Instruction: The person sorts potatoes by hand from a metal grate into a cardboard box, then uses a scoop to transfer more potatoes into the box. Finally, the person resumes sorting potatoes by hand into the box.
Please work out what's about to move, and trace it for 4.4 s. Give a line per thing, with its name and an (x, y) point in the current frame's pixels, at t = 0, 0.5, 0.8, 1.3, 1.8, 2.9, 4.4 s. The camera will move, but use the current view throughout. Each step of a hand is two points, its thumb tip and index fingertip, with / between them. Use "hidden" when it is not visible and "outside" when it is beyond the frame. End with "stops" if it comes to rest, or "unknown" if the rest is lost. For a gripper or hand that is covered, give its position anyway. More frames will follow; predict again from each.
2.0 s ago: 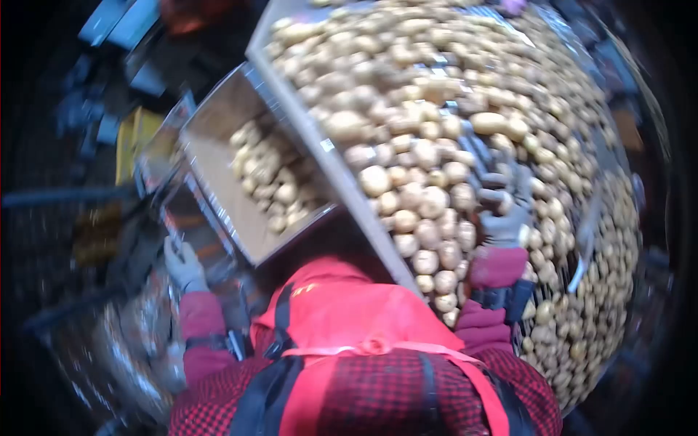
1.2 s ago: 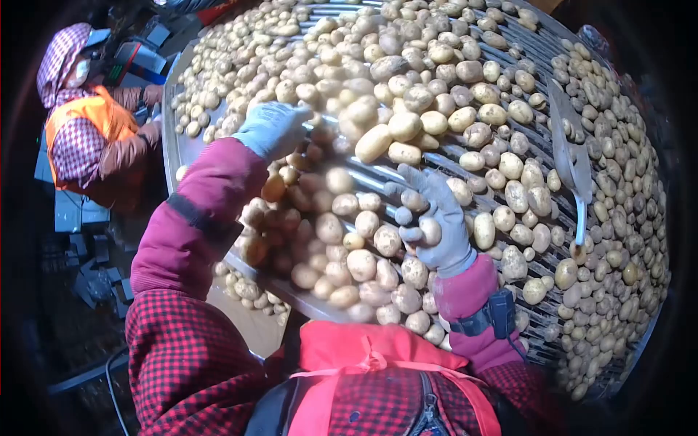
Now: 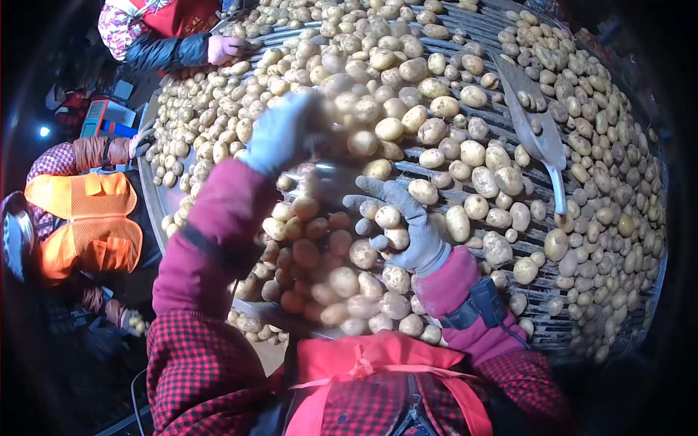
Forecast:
handful of small potatoes: (387, 223) (387, 220) (386, 220) (392, 222) (394, 227) (376, 247) (404, 224)
pair of large potatoes: hidden hidden hidden (242, 186) (203, 322) hidden hidden
left hand: (332, 139)/(328, 101) (357, 116)/(357, 104) (354, 127)/(354, 100) (189, 189)/(241, 142) (172, 342)/(186, 301) (223, 377)/(216, 377) (352, 97)/(339, 86)
right hand: (377, 220)/(361, 185) (392, 183)/(361, 184) (385, 204)/(362, 184) (394, 184)/(362, 180) (400, 182)/(364, 176) (381, 204)/(344, 201) (412, 189)/(382, 179)

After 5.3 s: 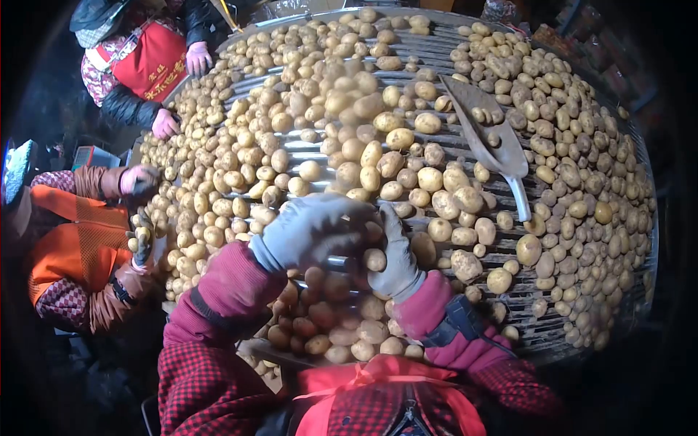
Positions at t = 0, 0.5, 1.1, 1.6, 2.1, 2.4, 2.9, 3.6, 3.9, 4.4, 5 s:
handful of small potatoes: (373, 249) (371, 256) (368, 253) (367, 253) (367, 248) (380, 246) (446, 279) (455, 276) (452, 276) (450, 277) (532, 234)
left hand: (354, 224)/(361, 198) (388, 126)/(388, 107) (275, 123)/(274, 108) (308, 135)/(313, 133) (310, 143)/(314, 135) (363, 218)/(372, 193) (413, 131)/(408, 97) (385, 140)/(372, 126) (404, 111)/(392, 90) (390, 93)/(382, 87) (435, 116)/(434, 98)
right hand: (361, 247)/(360, 213) (382, 219)/(352, 221) (380, 220)/(350, 218) (379, 222)/(349, 219) (381, 218)/(351, 212) (399, 208)/(366, 209) (470, 246)/(439, 235) (479, 245)/(446, 236) (472, 250)/(440, 238) (472, 250)/(439, 243) (554, 210)/(528, 187)

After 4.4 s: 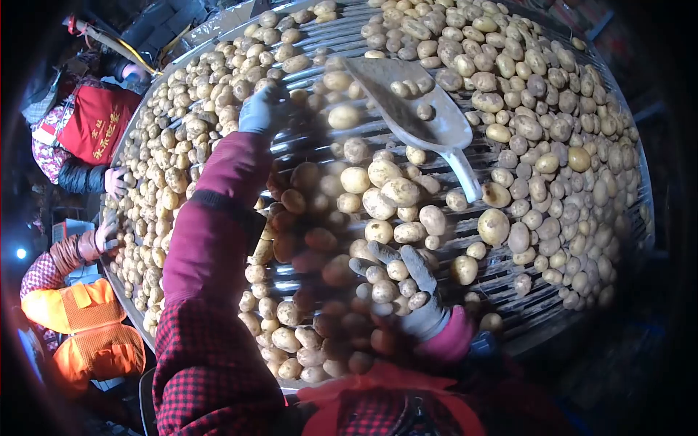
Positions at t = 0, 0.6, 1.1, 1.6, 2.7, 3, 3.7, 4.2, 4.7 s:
metal scoop: (414, 104) (414, 104) (414, 104) (411, 104) (462, 115) (459, 117) (406, 103) (414, 93) (408, 96)
handful of small potatoes: (393, 287) (474, 226) (414, 101) stops
left hand: (295, 101)/(287, 97) (346, 110)/(343, 90) (337, 104)/(341, 92) (340, 75)/(341, 69) (397, 72)/(394, 58) (378, 103)/(372, 95) (341, 80)/(334, 75) (435, 174)/(438, 157) (311, 249)/(315, 230)
right hand: (408, 254)/(370, 253) (498, 185)/(453, 166) (442, 116)/(442, 97) (438, 182)/(446, 149) (495, 203)/(491, 185) (499, 200)/(496, 182) (458, 169)/(450, 154) (458, 159)/(452, 143) (449, 243)/(441, 231)

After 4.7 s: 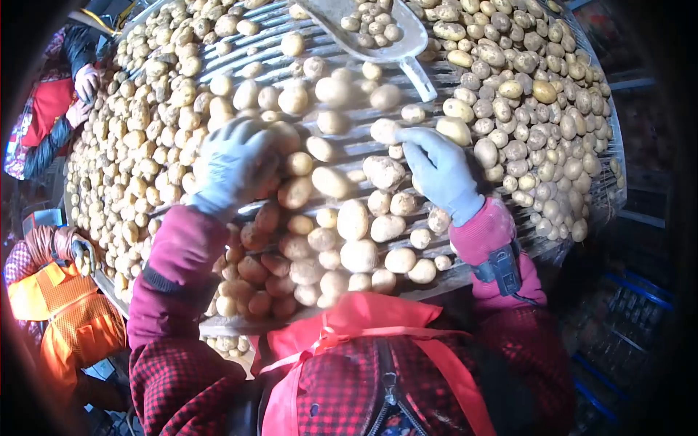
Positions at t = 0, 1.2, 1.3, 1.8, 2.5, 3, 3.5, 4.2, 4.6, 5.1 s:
round potato: hidden hidden hidden (347, 245) (208, 336) (251, 407) (272, 408) hidden hidden hidden
left hand: (272, 157)/(276, 136) (327, 207)/(354, 177) (360, 200)/(400, 171) (346, 265)/(340, 228) (215, 339)/(192, 326) (249, 399)/(238, 411) (272, 403)/(262, 412) (245, 405)/(237, 410) (333, 327)/(335, 315) (352, 291)/(353, 282)
right hand: (414, 145)/(404, 132) (401, 152)/(398, 146) (401, 150)/(396, 143) (387, 155)/(395, 145) (326, 195)/(329, 171) (337, 176)/(342, 164) (341, 169)/(349, 163) (330, 190)/(339, 175) (332, 187)/(325, 169) (348, 216)/(339, 202)

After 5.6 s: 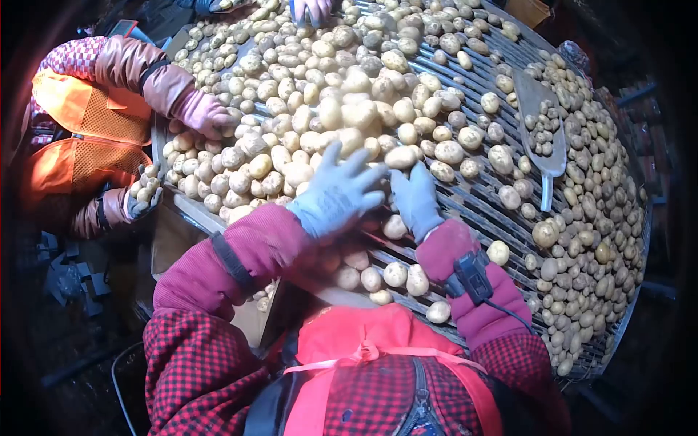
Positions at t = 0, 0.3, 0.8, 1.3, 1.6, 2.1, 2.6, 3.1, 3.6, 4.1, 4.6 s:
handful of small potatoes: hidden hidden (418, 193) (408, 201) (430, 197) (414, 145) (410, 143) (422, 162) (417, 169) stops
left hand: (363, 203)/(373, 193) (337, 148)/(352, 127) (370, 79)/(367, 61) (340, 76)/(342, 69) (342, 65)/(341, 61) (334, 73)/(333, 66) (412, 75)/(420, 52) (345, 33)/(346, 27) (353, 20)/(363, 11) (386, 41)/(395, 36) (391, 46)/(399, 41)
right hand: (390, 171)/(398, 166) (368, 132)/(374, 131) (421, 168)/(413, 161) (413, 176)/(401, 171) (444, 162)/(421, 158) (421, 133)/(412, 106) (443, 112)/(414, 109) (453, 130)/(430, 132) (444, 136)/(420, 133) (432, 138)/(409, 132) (439, 134)/(409, 133)

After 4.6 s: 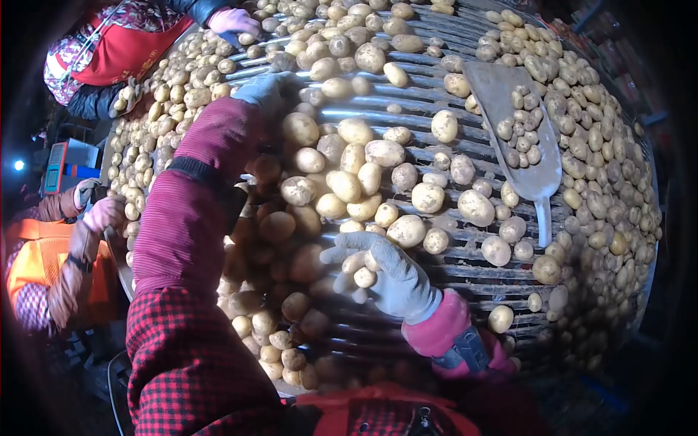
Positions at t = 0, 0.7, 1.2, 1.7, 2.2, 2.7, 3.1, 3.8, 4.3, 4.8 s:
handful of small potatoes: (362, 268) (394, 235) (547, 157) (520, 138) stops
left hand: (294, 97)/(303, 85) (301, 80)/(307, 61) (548, 121)/(539, 91) (384, 214)/(406, 186) (428, 274)/(458, 250) (378, 206)/(392, 184) (456, 185)/(457, 179) (456, 181)/(460, 162) (411, 107)/(403, 83) (396, 83)/(390, 77)
right hand: (375, 240)/(337, 245) (434, 210)/(382, 207) (569, 154)/(562, 133) (570, 226)/(576, 199) (494, 269)/(510, 243) (497, 231)/(501, 202) (475, 202)/(480, 188) (548, 172)/(558, 144) (561, 262)/(570, 242) (538, 280)/(545, 261)

